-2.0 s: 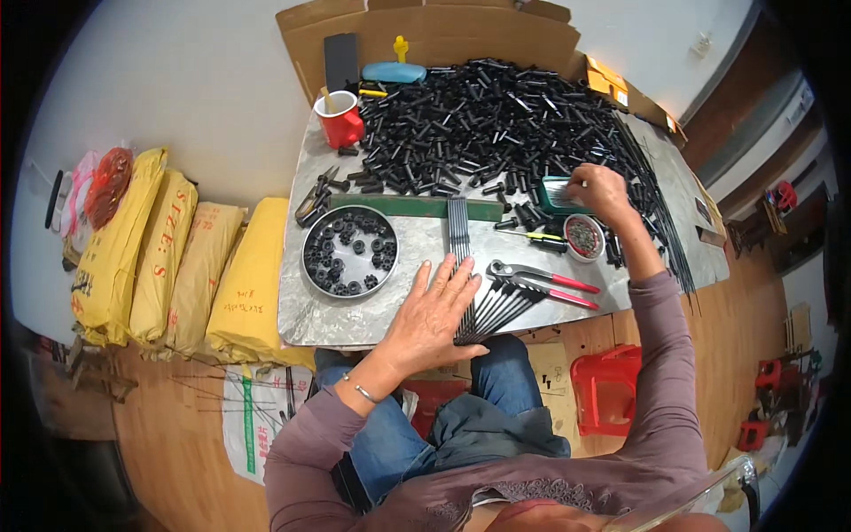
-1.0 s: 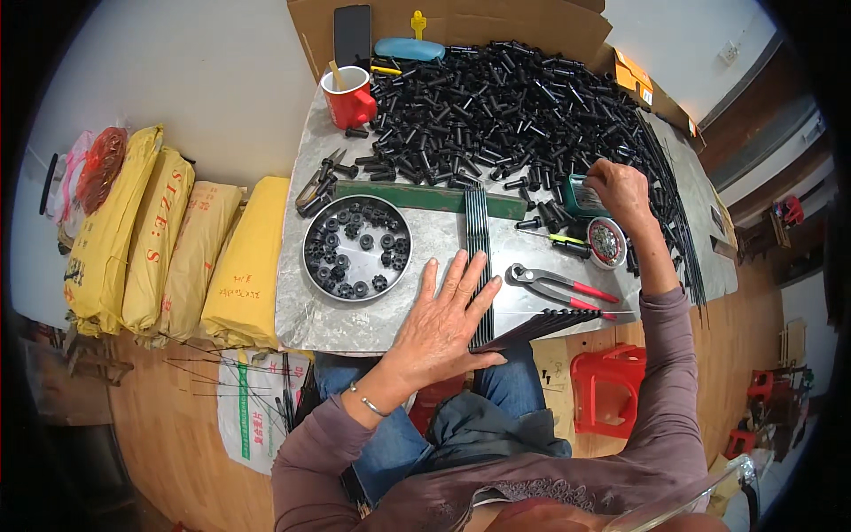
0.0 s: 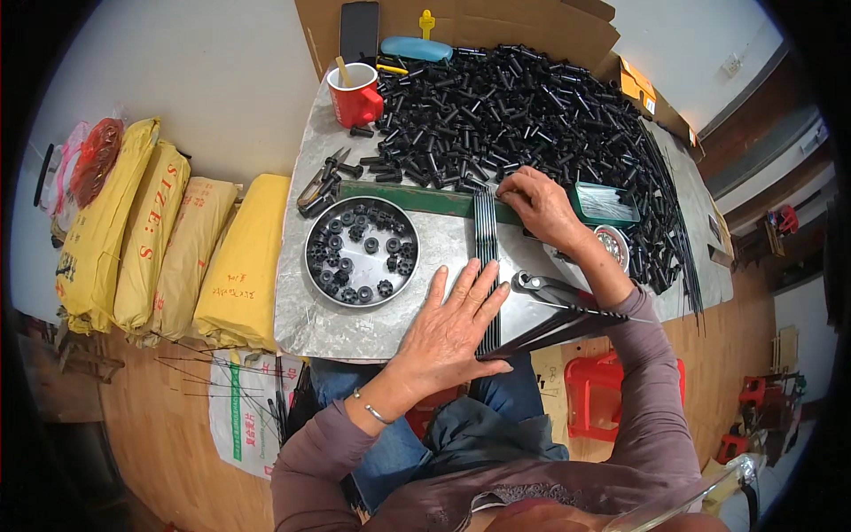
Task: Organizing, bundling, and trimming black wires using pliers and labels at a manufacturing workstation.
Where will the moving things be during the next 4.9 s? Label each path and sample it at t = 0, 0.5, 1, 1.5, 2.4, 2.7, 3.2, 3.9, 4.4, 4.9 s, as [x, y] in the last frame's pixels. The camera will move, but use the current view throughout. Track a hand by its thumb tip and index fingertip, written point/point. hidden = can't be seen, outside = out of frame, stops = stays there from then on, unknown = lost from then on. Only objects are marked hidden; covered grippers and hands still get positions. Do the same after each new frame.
thin silver tie wire: [598, 313] [593, 284] [593, 287] [592, 291] [580, 291] [567, 299] [575, 312] [587, 329] stops
right hand: [510, 194]/[507, 189] [503, 192]/[504, 188] [504, 193]/[500, 186] [524, 193]/[519, 185] [522, 173]/[524, 165] [596, 197]/[598, 195] [589, 177]/[588, 173] [505, 197]/[497, 193] [501, 192]/[497, 187] [502, 184]/[498, 172]

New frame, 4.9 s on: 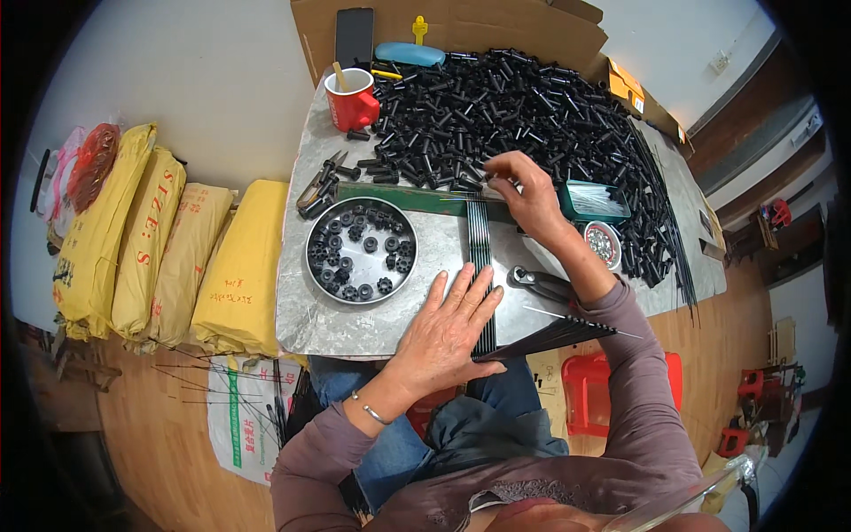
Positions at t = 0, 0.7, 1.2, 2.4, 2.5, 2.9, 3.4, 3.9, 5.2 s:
bundle of black umbrella ribs: [484, 301] [485, 297] [404, 377] [486, 301] [473, 308] [412, 386] [497, 426] [498, 451] [510, 428]
thin silver tie wire: [582, 322] [546, 265] hidden hidden hidden hidden hidden hidden [512, 380]
thin silver tie wire: [475, 198] hidden hidden hidden hidden hidden hidden [463, 372] [502, 367]
left hand: [499, 368]/[502, 291] [493, 358]/[497, 296] [338, 306]/[360, 279] [533, 340]/[532, 339] [514, 352]/[515, 350] [459, 429]/[462, 420] [511, 425]/[513, 416] [506, 407]/[507, 395] [542, 128]/[535, 126]
right hand: [495, 183]/[491, 172] [483, 243]/[462, 231] [478, 443]/[458, 439] [436, 394]/[427, 377] [434, 402]/[428, 389] [450, 465]/[442, 453] [493, 438]/[475, 428] [640, 419]/[590, 422] [502, 409]/[478, 403]

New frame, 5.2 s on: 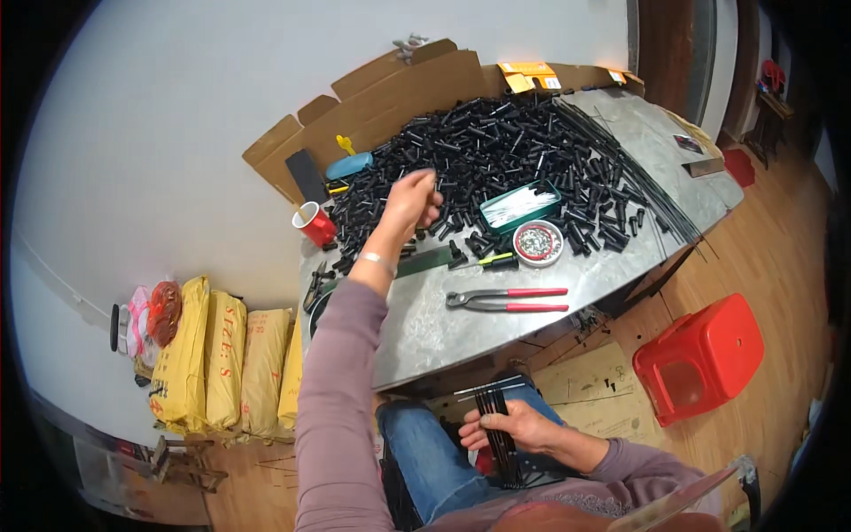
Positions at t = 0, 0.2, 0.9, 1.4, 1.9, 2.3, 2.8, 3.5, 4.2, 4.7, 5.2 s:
bundle of black umbrella ribs: [500, 436] [505, 421] [516, 415] [506, 426] [477, 487] [475, 494] [485, 485] [485, 483] stops
thin silver tie wire: [489, 392] [498, 383] [506, 375] [483, 406] [454, 441] [451, 450] [455, 439] [456, 433] [461, 426] [456, 425] [450, 428]
thin silver tie wire: [487, 384] [494, 377] [503, 369] [486, 379] [455, 432] [447, 442] [454, 430] [454, 425] [463, 416] [454, 417] [449, 421]
black plastic umbrella runner: hidden hidden hidden [415, 258] [429, 451] [433, 483] [441, 466] [441, 462] [435, 424] [431, 426] [429, 431]
black plastic tubular umbrella cap: hidden hidden [442, 188] [424, 252] [393, 442] [393, 449] [399, 433] [402, 429] [412, 443] [407, 443] [404, 449]
left hand: [430, 180]/[433, 179] [451, 145]/[445, 143] [440, 198]/[438, 184] [434, 269]/[422, 264] [414, 442]/[421, 436] [415, 451]/[420, 439] [420, 431]/[424, 420] [423, 427]/[426, 417] [442, 442]/[436, 428] [436, 442]/[432, 427] [433, 446]/[429, 433]
right hand: [481, 420]/[465, 419] [488, 406]/[473, 408] [498, 399]/[483, 402] [491, 402]/[473, 403] [454, 458]/[441, 453] [451, 469]/[440, 465] [457, 456]/[448, 457] [456, 452]/[451, 455] [459, 450]/[450, 448] [455, 459]/[451, 457] [450, 459]/[451, 460]

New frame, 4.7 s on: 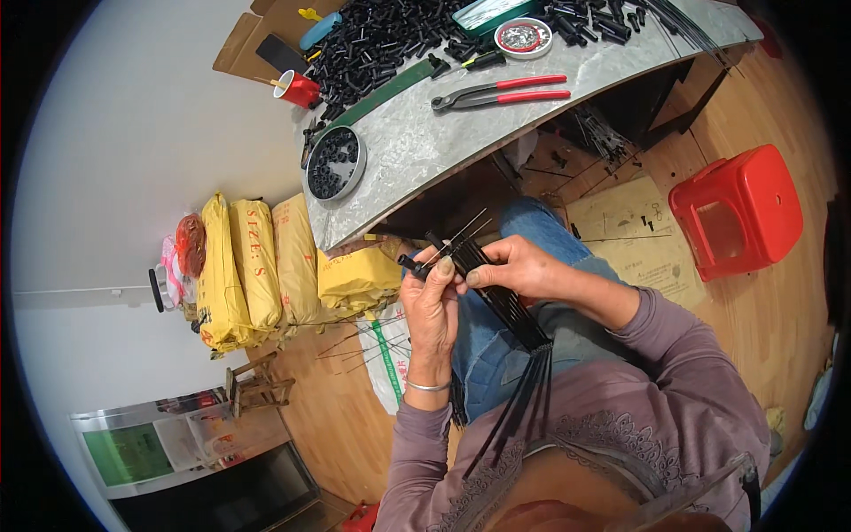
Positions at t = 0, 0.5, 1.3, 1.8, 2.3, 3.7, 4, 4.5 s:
black plastic umbrella runner: [437, 243] [434, 247] [450, 274] hidden hidden hidden hidden hidden
black plastic tubular umbrella cap: [414, 267] [410, 273] [387, 277] [425, 227] stops
left hand: [444, 261]/[440, 246] [440, 264]/[437, 251] [389, 257]/[421, 241] [418, 221]/[438, 209] [429, 223]/[440, 201] [421, 229]/[428, 202] [412, 232]/[427, 209] [456, 260]/[445, 241]
right hand: [470, 281]/[466, 281] [464, 282]/[469, 286] [459, 279]/[451, 255] [462, 277]/[458, 260] [459, 275]/[458, 265] [459, 268]/[459, 262] [457, 266]/[455, 260] [462, 271]/[468, 266]

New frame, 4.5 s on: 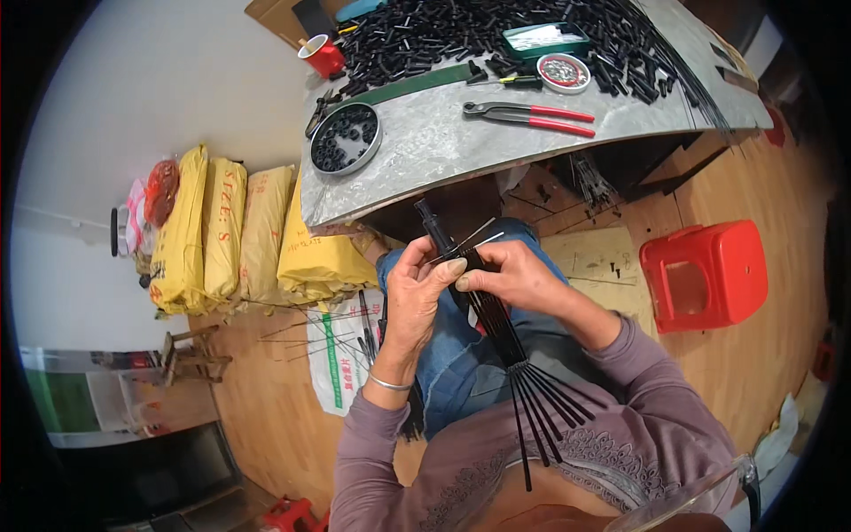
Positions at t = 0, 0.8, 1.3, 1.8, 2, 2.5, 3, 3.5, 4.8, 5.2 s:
bundle of black umbrella ribs: [493, 317] [493, 322] [497, 320] [498, 320] [501, 324] [500, 321] [499, 325] [502, 324] [462, 294] [463, 302]
thin silver tie wire: [463, 249] [459, 253] [465, 249] [466, 253] [468, 254] [470, 246] [469, 253] [474, 251] [450, 233] [449, 242]
black plastic tubular umbrella cap: [432, 226] [429, 232] [436, 228] [437, 230] [445, 232] [446, 225] [440, 232] [447, 232] [424, 208] [417, 218]
left hand: [460, 262]/[451, 241] [446, 274]/[446, 238] [449, 265]/[448, 237] [454, 272]/[448, 237] [459, 276]/[455, 238] [465, 273]/[459, 240] [458, 279]/[455, 240] [467, 283]/[465, 243] [440, 245]/[427, 222] [437, 253]/[427, 233]
right hand: [461, 275]/[465, 271] [458, 286]/[462, 287] [457, 286]/[479, 290] [463, 289]/[484, 292] [466, 287]/[468, 288] [466, 280]/[457, 270] [469, 290]/[474, 287] [473, 285]/[454, 274] [449, 254]/[454, 261] [440, 271]/[456, 277]

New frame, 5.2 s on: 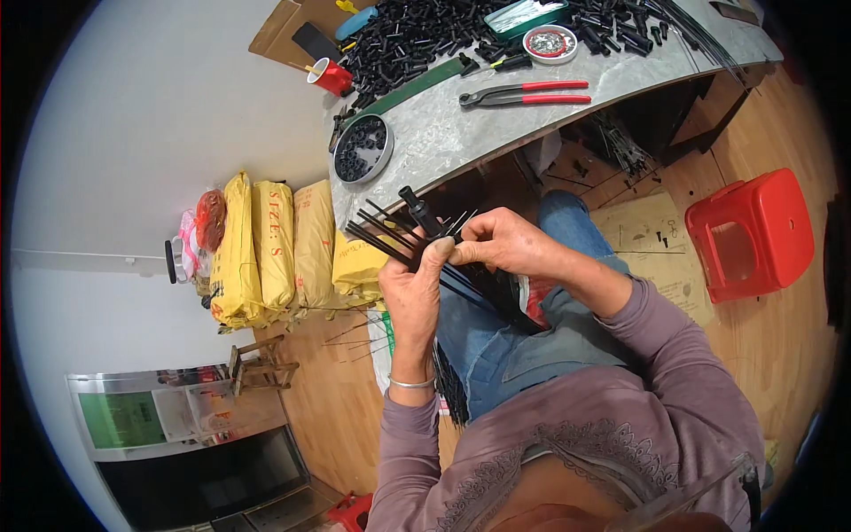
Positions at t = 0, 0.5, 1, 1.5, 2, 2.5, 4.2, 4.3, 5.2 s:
bundle of black umbrella ribs: [476, 285] [474, 283] [470, 286] [465, 284] [463, 281] [471, 280] [453, 283] [453, 284] [446, 292]
red-handled pliers: [523, 96] [523, 96] [523, 96] [523, 96] [523, 96] [523, 96] [511, 241] [515, 246] [510, 256]
left hand: [441, 241]/[433, 225] [437, 247]/[428, 222] [428, 254]/[440, 227] [407, 236]/[434, 221] [411, 235]/[438, 224] [422, 239]/[443, 220] [418, 237]/[453, 229] [417, 237]/[454, 230] [410, 250]/[454, 245]
right hand: [450, 258]/[470, 262] [451, 256]/[477, 260] [449, 267]/[476, 257] [434, 259]/[440, 229] [461, 238]/[467, 242] [481, 182]/[489, 184] [540, 260]/[533, 246] [540, 263]/[539, 260] [544, 282]/[533, 271]

